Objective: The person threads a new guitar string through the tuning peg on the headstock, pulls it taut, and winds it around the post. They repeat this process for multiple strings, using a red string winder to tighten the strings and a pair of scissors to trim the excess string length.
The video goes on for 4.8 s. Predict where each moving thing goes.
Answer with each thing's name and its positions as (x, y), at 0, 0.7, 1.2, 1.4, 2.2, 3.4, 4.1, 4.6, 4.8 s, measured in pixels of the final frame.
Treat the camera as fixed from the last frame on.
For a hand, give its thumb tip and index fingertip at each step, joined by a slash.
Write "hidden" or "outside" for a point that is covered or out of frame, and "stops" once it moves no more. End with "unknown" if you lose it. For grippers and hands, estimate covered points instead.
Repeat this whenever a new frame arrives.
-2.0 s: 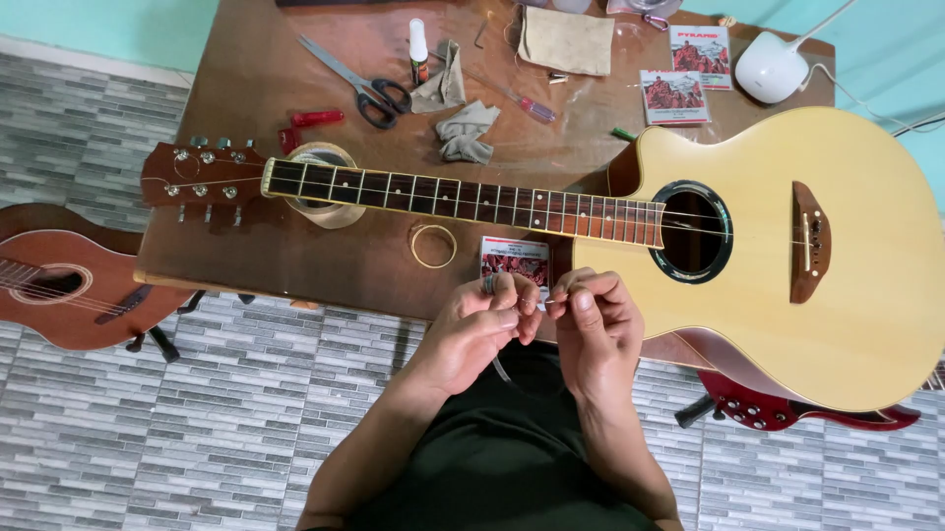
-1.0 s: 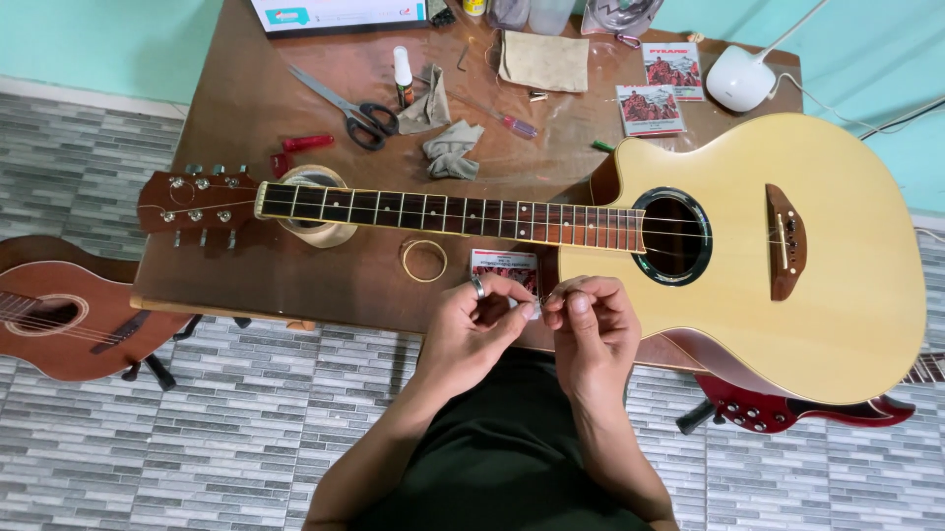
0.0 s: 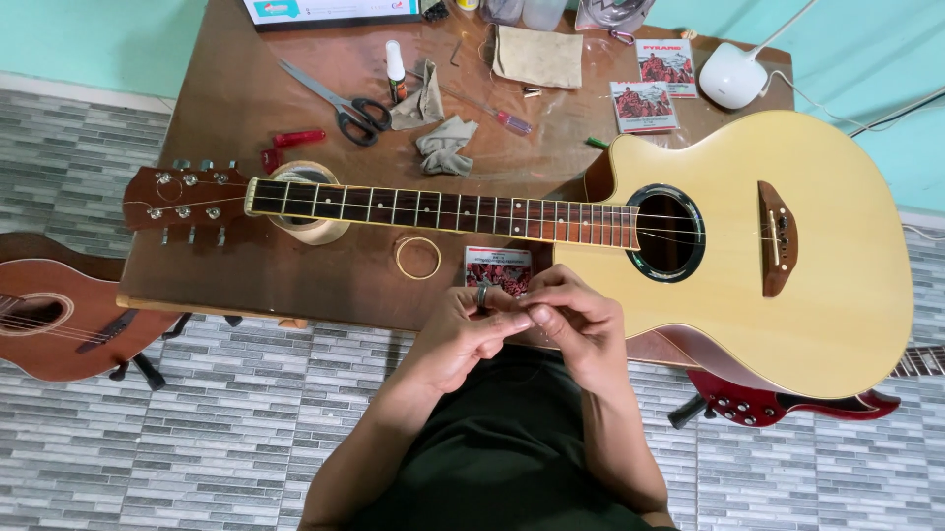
thin steel guitar string: (532, 313) (533, 317) (545, 353) (548, 361) (540, 344) (534, 317) (528, 323) (539, 330) (545, 340)
left hand: (528, 319)/(530, 316) (526, 310)/(521, 301) (537, 353)/(535, 345) (538, 362)/(536, 356) (532, 349)/(528, 340) (486, 319)/(493, 338) (512, 316)/(469, 336) (525, 329)/(487, 344) (537, 353)/(493, 358)
right hand: (532, 306)/(524, 302) (564, 294)/(568, 298) (594, 327)/(599, 323) (604, 328)/(606, 323) (550, 349)/(548, 356) (544, 321)/(544, 321) (542, 328)/(546, 321) (555, 338)/(559, 338) (575, 334)/(561, 329)

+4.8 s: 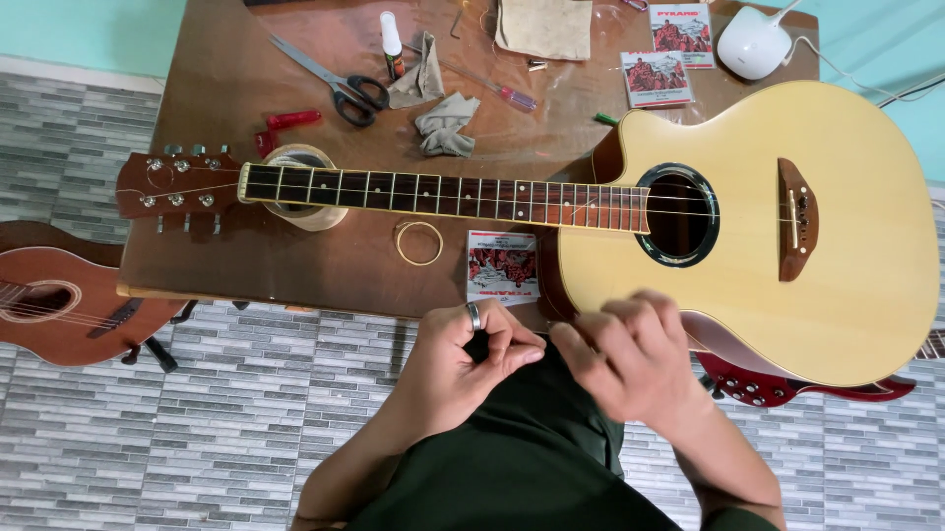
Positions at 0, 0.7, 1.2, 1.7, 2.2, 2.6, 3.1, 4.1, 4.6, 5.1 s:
thin steel guitar string: (548, 341) (530, 322) (525, 320) (543, 329) (539, 331) (536, 337) (548, 331) (532, 338) stops
left hand: (539, 354)/(493, 361) (522, 337)/(485, 355) (522, 323)/(479, 349) (520, 327)/(473, 339) (501, 304)/(475, 338) (511, 340)/(475, 349) (518, 343)/(466, 344) (530, 352)/(502, 338) (541, 351)/(528, 322) (536, 347)/(526, 331)
right hand: (580, 334)/(564, 329) (537, 304)/(526, 309) (528, 313)/(521, 315) (573, 334)/(569, 345) (591, 332)/(574, 340) (595, 326)/(577, 337) (588, 317)/(579, 324) (535, 340)/(536, 333) (539, 336)/(538, 326) (543, 342)/(543, 335)

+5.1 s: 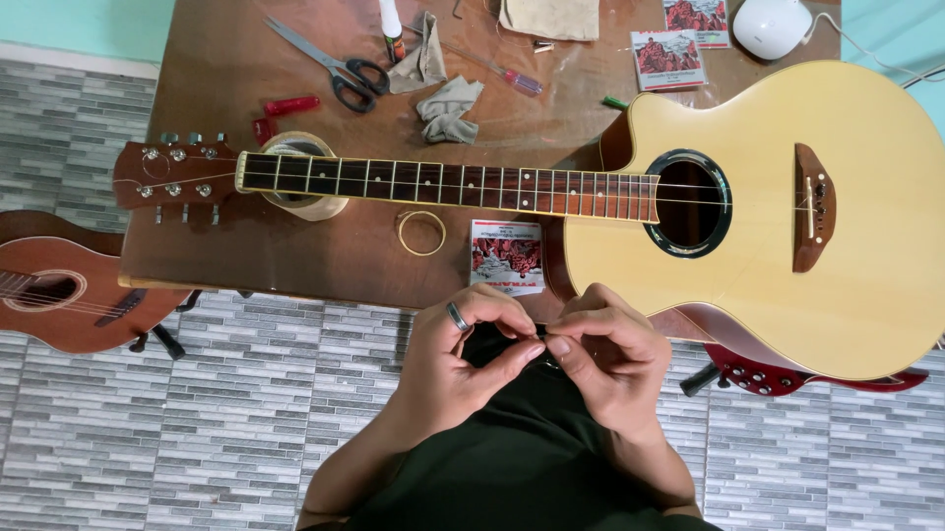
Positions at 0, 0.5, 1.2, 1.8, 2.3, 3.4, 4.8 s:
thin steel guitar string: (543, 338) (563, 333) (550, 346) (549, 344) (523, 325) (565, 324) (527, 318)
left hand: (543, 343)/(533, 327) (568, 375)/(579, 353) (550, 364)/(553, 350) (509, 403)/(508, 393) (436, 360)/(431, 356) (585, 356)/(596, 295) (460, 324)/(469, 351)
right hand: (549, 337)/(550, 330) (556, 340)/(554, 336) (556, 329)/(554, 329) (601, 295)/(599, 297) (628, 284)/(627, 289) (564, 351)/(557, 329) (601, 301)/(602, 309)

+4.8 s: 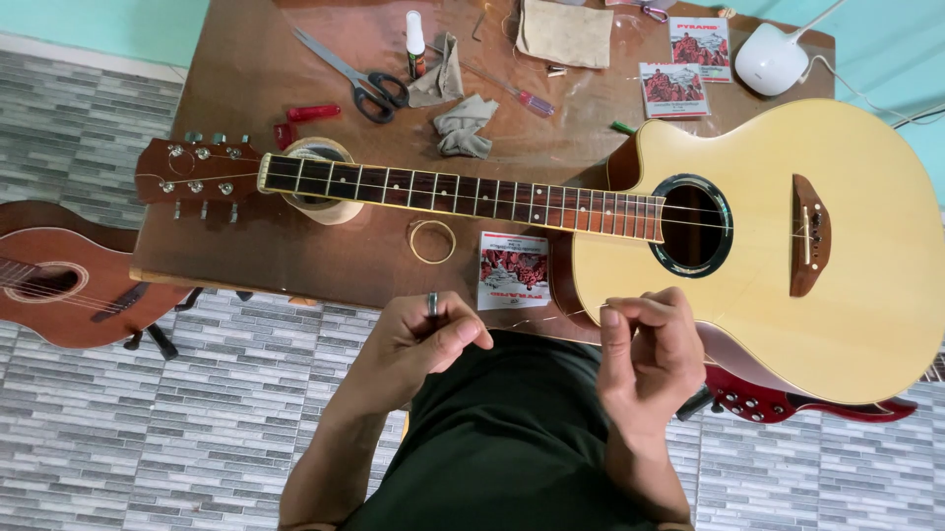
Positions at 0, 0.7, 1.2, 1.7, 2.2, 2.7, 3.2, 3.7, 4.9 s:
thin steel guitar string: (540, 320) (331, 237) (399, 281) (512, 301) (506, 299) (508, 335) (502, 327) (503, 325) (523, 378)
left hand: (476, 323)/(483, 350) (86, 245)/(108, 267) (376, 261)/(395, 279) (466, 257)/(522, 304) (484, 258)/(508, 339) (506, 367)/(497, 370) (502, 329)/(504, 312) (498, 313)/(486, 309) (436, 302)/(431, 299)
right hand: (613, 306)/(613, 314) (474, 228)/(470, 231) (443, 440)/(407, 264) (530, 282)/(504, 271) (513, 285)/(506, 285) (529, 316)/(535, 314) (512, 324)/(512, 310) (518, 317)/(517, 309) (552, 293)/(538, 292)

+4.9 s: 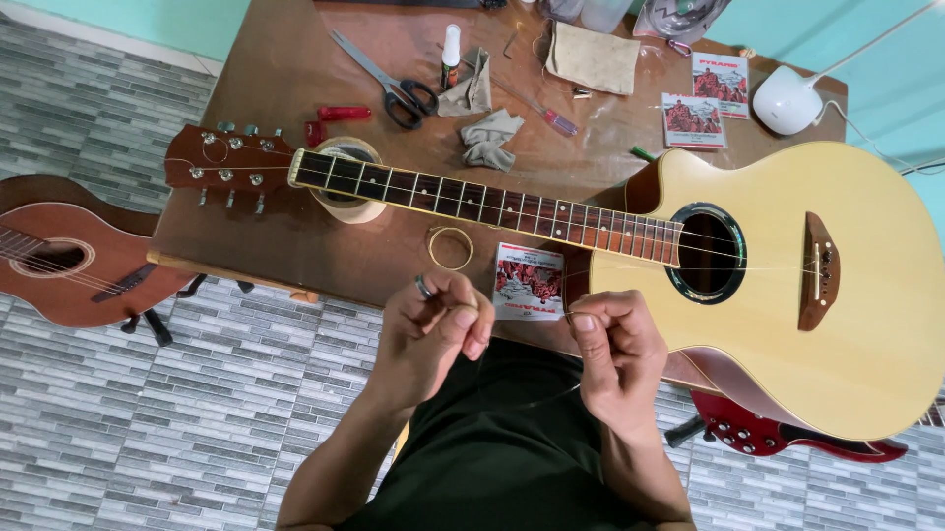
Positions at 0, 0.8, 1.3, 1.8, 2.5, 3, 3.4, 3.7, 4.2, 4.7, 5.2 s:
thin steel guitar string: (554, 392) (372, 289) hidden hidden (201, 146) (135, 141) (300, 265) (386, 306) (418, 323) (443, 299) (477, 302)
left hand: (474, 311)/(469, 308) (229, 243)/(249, 263) (73, 229)/(88, 229) unknown
right hand: (585, 311)/(571, 310) (468, 318)/(454, 322) (397, 350)/(397, 297) (422, 234)/(424, 231) (213, 137)/(205, 134) (165, 142)/(152, 139) (329, 268)/(314, 262) (404, 306)/(402, 310) (437, 332)/(442, 324) (461, 307)/(461, 311) (472, 318)/(482, 336)

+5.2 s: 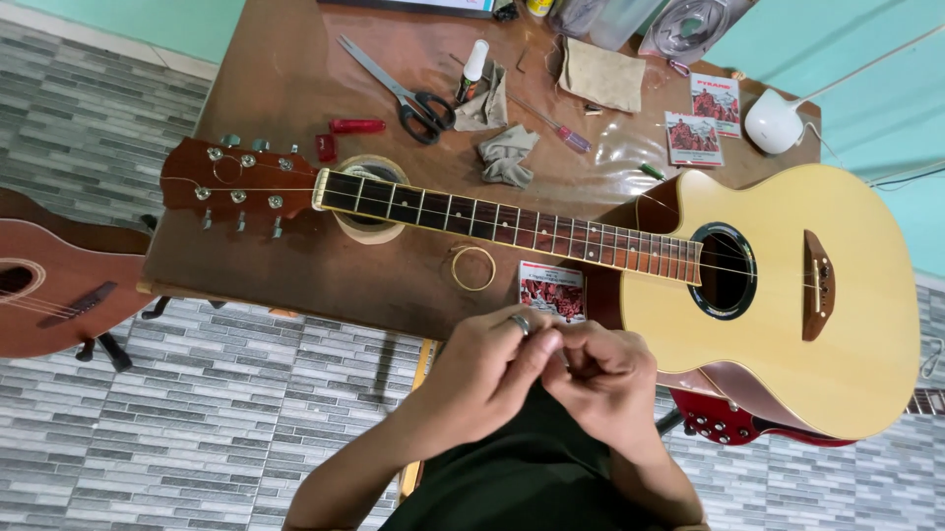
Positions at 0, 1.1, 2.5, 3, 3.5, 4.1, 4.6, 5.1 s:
thin steel guitar string: (558, 336) (567, 378) (563, 364) (579, 379) stops
left hand: (556, 342)/(561, 337) (561, 392)/(548, 394) (556, 376)/(549, 375) (571, 385)/(571, 379) (573, 392)/(578, 383) (570, 399)/(571, 393) (573, 388)/(566, 382) (572, 385)/(572, 383)
right hand: (543, 350)/(558, 370) (575, 377)/(580, 375) (562, 379)/(572, 362) (583, 389)/(589, 385) (591, 395)/(588, 393) (584, 376)/(583, 375) (579, 389)/(579, 390) (582, 393)/(588, 388)

